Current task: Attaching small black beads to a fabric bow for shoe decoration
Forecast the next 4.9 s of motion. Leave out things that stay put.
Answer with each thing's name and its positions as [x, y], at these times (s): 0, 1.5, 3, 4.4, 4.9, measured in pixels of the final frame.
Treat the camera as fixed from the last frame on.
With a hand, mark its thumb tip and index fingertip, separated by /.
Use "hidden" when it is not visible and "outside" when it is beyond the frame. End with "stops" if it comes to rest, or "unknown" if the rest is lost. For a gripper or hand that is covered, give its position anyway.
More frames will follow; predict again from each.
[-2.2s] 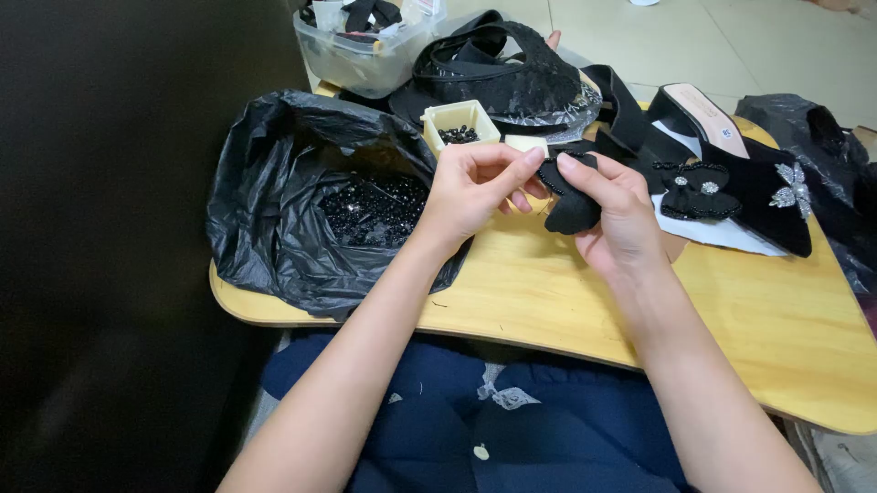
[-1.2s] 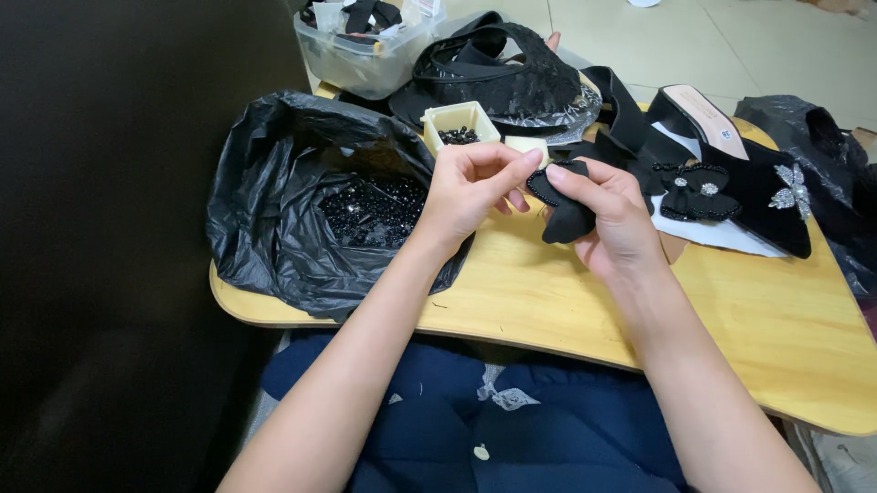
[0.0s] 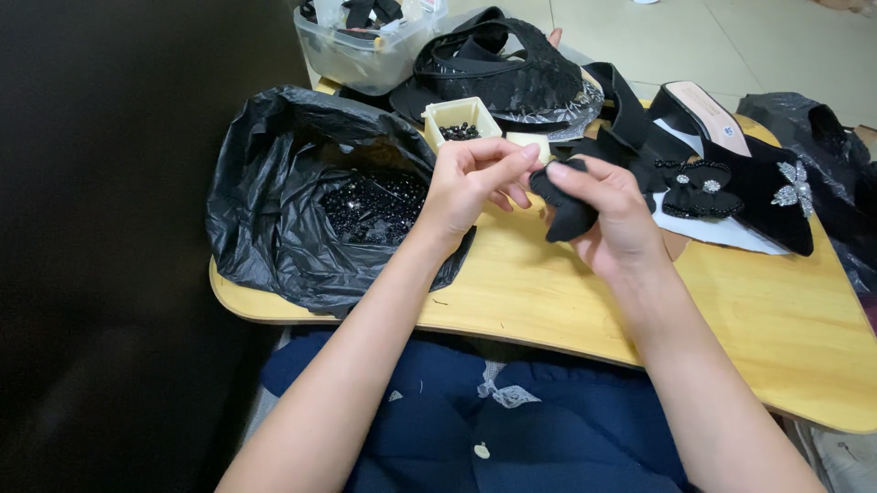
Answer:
black fabric bow piece with partly beaded edge: [566, 204] [576, 196] [584, 193] [578, 200] [579, 200]
threaded sewing needle: hidden [531, 176] [551, 160] hidden hidden
left hand: [534, 153]/[536, 163] [562, 200]/[546, 174] [553, 174]/[534, 171] [548, 158]/[531, 169] [548, 157]/[531, 170]
right hand: [552, 169]/[564, 179] [565, 160]/[566, 162] [565, 153]/[563, 168] [556, 161]/[565, 179] [554, 163]/[569, 181]

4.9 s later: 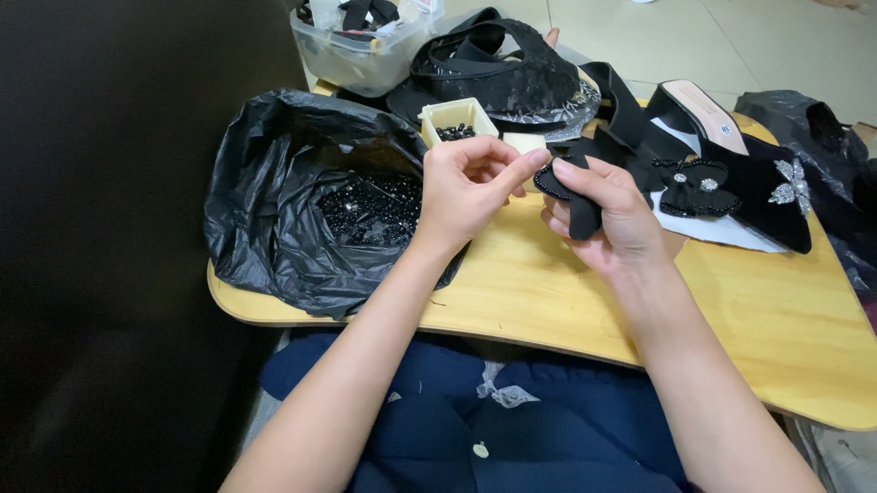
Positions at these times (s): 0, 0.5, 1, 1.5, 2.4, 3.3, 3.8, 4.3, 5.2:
black fabric bow piece with partly beaded edge: [575, 200] [578, 199] [559, 200] [551, 190] [544, 181] [556, 181] stops
left hand: [544, 157]/[528, 170] [515, 137]/[520, 173] [545, 171]/[532, 185] [535, 185]/[533, 183] [524, 151]/[527, 170] [541, 178]/[536, 183] [499, 131]/[533, 173] [513, 152]/[528, 171] [531, 167]/[532, 171]
right hand: [550, 163]/[565, 181] [556, 162]/[571, 182] [538, 169]/[546, 180] [547, 157]/[550, 172] [563, 150]/[561, 159] [598, 144]/[588, 153] [591, 150]/[583, 154] stops

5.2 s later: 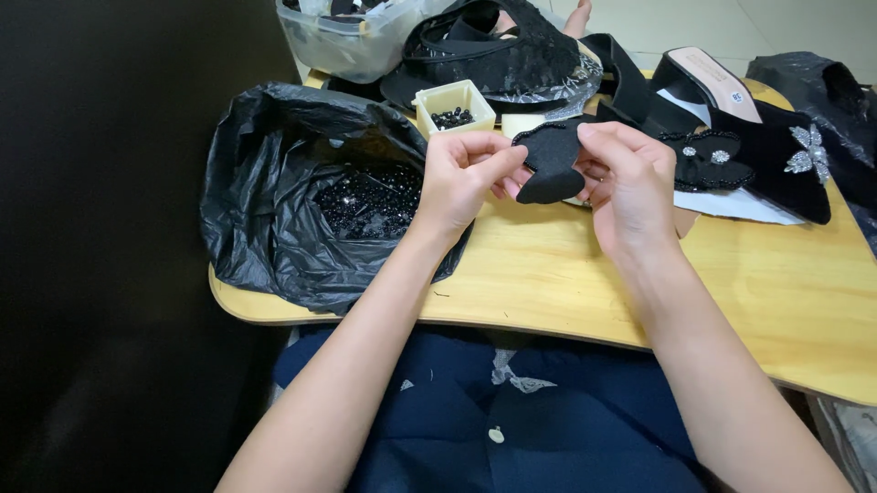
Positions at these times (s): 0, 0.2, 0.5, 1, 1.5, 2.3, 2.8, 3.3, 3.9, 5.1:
left hand: [524, 151]/[526, 154] [523, 152]/[525, 157] [533, 156]/[533, 157] [540, 162]/[533, 161] [547, 172]/[532, 167] [551, 178]/[536, 166] [551, 178]/[535, 168] [543, 173]/[534, 166] [537, 152]/[536, 162] [527, 136]/[533, 165]

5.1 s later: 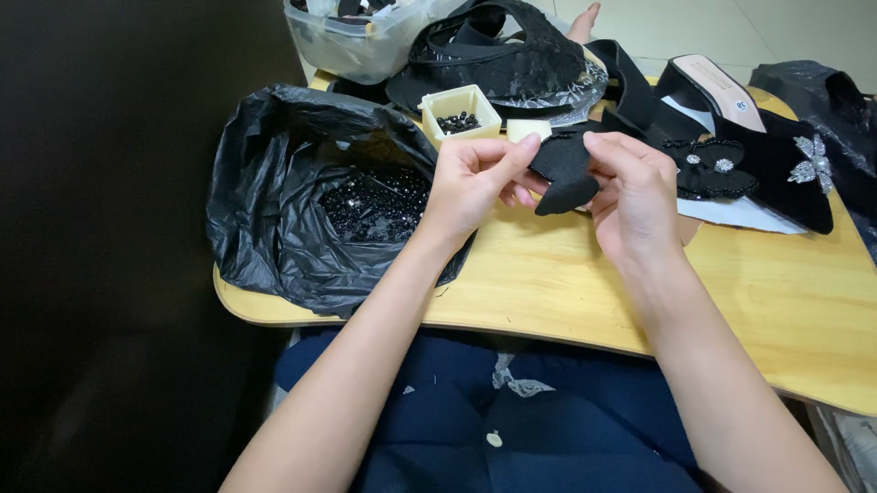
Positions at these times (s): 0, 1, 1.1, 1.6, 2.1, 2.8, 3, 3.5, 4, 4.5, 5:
left hand: [534, 137]/[540, 166] [554, 172]/[543, 165] [555, 178]/[543, 167] [558, 183]/[544, 165] [558, 184]/[544, 167] [553, 176]/[546, 170] [552, 170]/[547, 169] [545, 149]/[544, 166] [538, 138]/[544, 164] stops

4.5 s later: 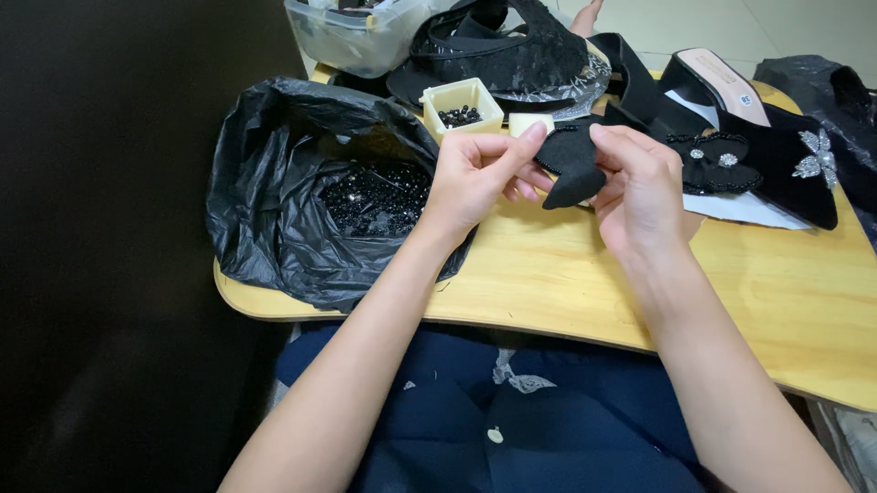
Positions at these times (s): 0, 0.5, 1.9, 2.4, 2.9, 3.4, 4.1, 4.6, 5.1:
black fabric bow piece with partly beaded edge: [573, 163] [573, 163] [548, 263] stops
threaded sewing needle: hidden hidden [474, 95] hidden hidden hidden [640, 115] [621, 124] [645, 133]
left hand: [541, 132]/[546, 163] [544, 135]/[546, 163] [477, 105]/[497, 129] [514, 141]/[528, 122] [525, 172]/[534, 125] [591, 144]/[597, 126] [612, 166]/[606, 163] [605, 174]/[595, 174] [600, 176]/[599, 181]
right hand: [597, 130]/[590, 133] [596, 129]/[590, 131] [605, 202]/[604, 213] [589, 165]/[595, 155] [570, 160]/[571, 168] [690, 117]/[670, 110] [639, 135]/[626, 135] [623, 148]/[606, 146] [642, 152]/[632, 156]

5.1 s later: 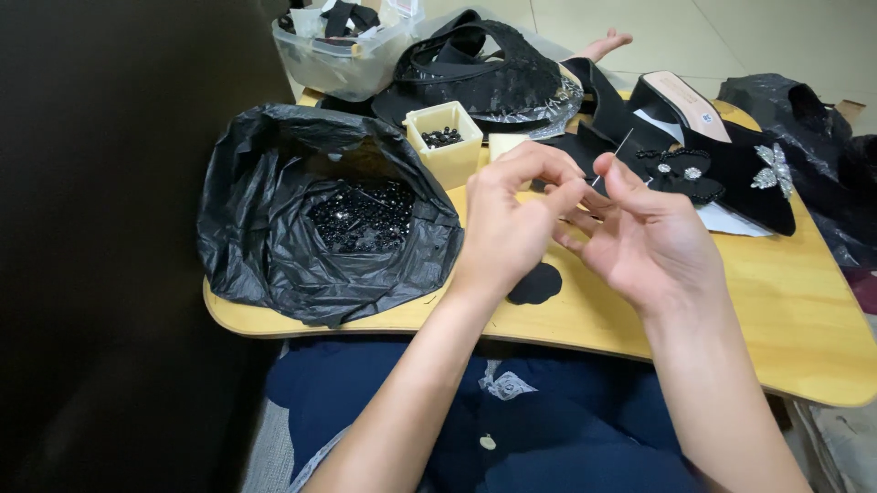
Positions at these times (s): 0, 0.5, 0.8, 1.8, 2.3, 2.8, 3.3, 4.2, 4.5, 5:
threaded sewing needle: [617, 151] [813, 138] [873, 124] hidden hidden hidden hidden hidden hidden hidden
cream wax block: [508, 145] [508, 145] [508, 145] [508, 145] [504, 170] [505, 157] stops
black thread spool with yellow core: hidden hidden hidden hidden hidden hidden [349, 17] [554, 198] [517, 199] [482, 206]
clear and red needle tube: hidden hidden hidden hidden hidden hidden hidden [572, 181] [610, 207] [627, 193]
left hand: [576, 192]/[576, 196] [544, 168]/[545, 174] [686, 195]/[697, 193] [418, 178]/[418, 162] [365, 143]/[364, 137] [311, 57]/[344, 60] [332, 32]/[348, 17] [563, 229]/[567, 221] [543, 217]/[542, 208] [482, 218]/[481, 197]
right hand: [615, 168]/[605, 172] [797, 162]/[793, 148] [854, 142]/[838, 133] [553, 165]/[545, 166] [529, 165]/[532, 182] [537, 178]/[539, 154] [548, 174]/[543, 162] [585, 170]/[573, 164] [647, 168]/[643, 171] [649, 192]/[651, 191]

